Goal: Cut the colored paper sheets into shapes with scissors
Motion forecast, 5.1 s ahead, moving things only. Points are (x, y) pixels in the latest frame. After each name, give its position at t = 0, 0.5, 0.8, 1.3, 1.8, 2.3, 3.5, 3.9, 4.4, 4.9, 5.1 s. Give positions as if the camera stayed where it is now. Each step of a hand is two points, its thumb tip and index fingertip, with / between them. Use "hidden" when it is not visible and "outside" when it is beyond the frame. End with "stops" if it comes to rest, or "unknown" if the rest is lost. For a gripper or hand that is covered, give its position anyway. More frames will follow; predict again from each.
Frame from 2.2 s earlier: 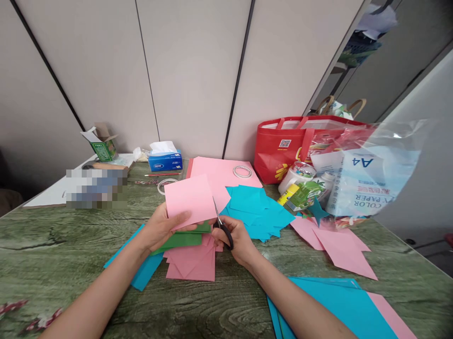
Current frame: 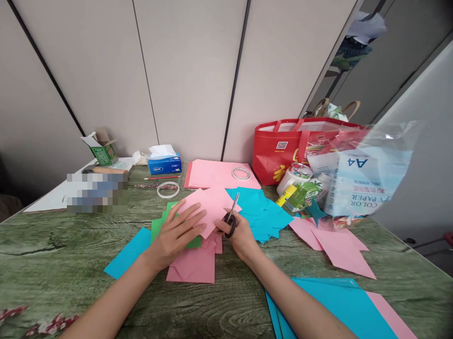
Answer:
black-handled scissors: (231, 216) (236, 213) (239, 212) (239, 212) (237, 213) (247, 208) (214, 233) stops
folded pink paper sheet: (202, 210) (210, 206) (210, 210) (197, 204) (203, 208) (202, 204) (193, 188) (201, 195) stops
left hand: (193, 232)/(209, 227) (189, 211)/(182, 186) (193, 218)/(185, 191) (189, 209)/(186, 203) (196, 218)/(207, 212) (180, 207)/(186, 198) (179, 200)/(179, 199) (186, 207)/(187, 204) stops
right hand: (216, 221)/(220, 213) (221, 216)/(223, 209) (225, 213)/(229, 208) (228, 210)/(232, 204) (220, 220)/(227, 201) (230, 210)/(235, 201) (205, 246)/(204, 234) (207, 241)/(207, 230) stops

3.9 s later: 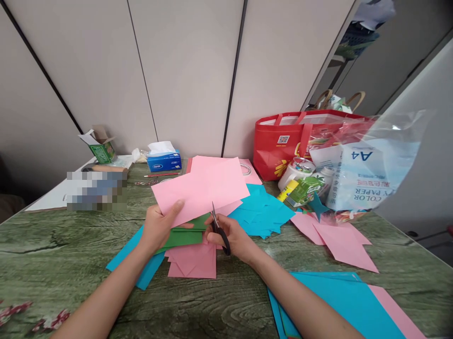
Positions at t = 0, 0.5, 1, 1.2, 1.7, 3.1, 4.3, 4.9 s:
folded pink paper sheet: (201, 191) (201, 192) (201, 191) (201, 192) (201, 190) (203, 193) (209, 198) (209, 198)
left hand: (185, 204)/(186, 201) (186, 204)/(187, 202) (186, 204)/(188, 200) (185, 204)/(188, 200) (186, 204)/(187, 205) (186, 205)/(189, 213) (191, 209)/(193, 220) (192, 209)/(193, 221)

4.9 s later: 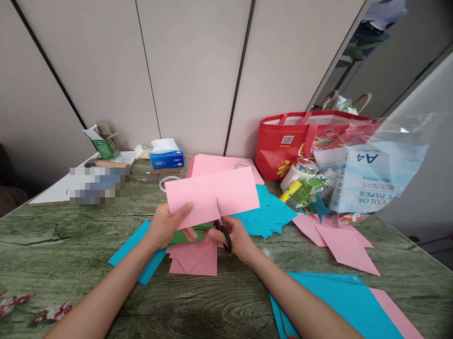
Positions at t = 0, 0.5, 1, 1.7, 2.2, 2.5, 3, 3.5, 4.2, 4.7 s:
folded pink paper sheet: (212, 196) (208, 198) (200, 200) (199, 202) (199, 202) (199, 202) (199, 202) (199, 202) (198, 205) (197, 205)
right hand: (209, 234)/(211, 227) (208, 232)/(213, 228) (209, 233)/(211, 227) (208, 233)/(211, 228) (208, 232)/(214, 230) (208, 231)/(214, 229) (209, 229)/(213, 229) (209, 230)/(213, 228) (210, 233)/(219, 208) (210, 233)/(220, 213)

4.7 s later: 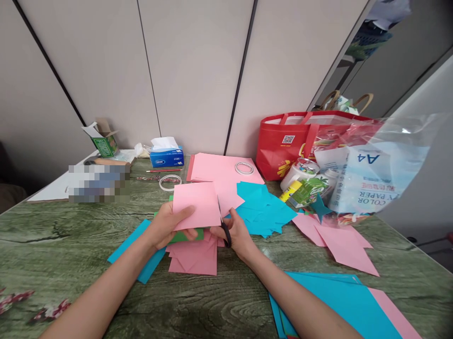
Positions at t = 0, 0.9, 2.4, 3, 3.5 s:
black-handled scissors: (224, 225) (217, 234) (227, 218) stops
folded pink paper sheet: (197, 204) (186, 202) (185, 186) (203, 189) hidden
left hand: (196, 208)/(198, 209) (179, 190)/(180, 194) (185, 190)/(186, 184) (209, 195)/(211, 200) unknown
right hand: (210, 232)/(220, 212) (203, 241)/(206, 220) (215, 227)/(217, 214) (214, 222)/(217, 218) (214, 224)/(216, 218)

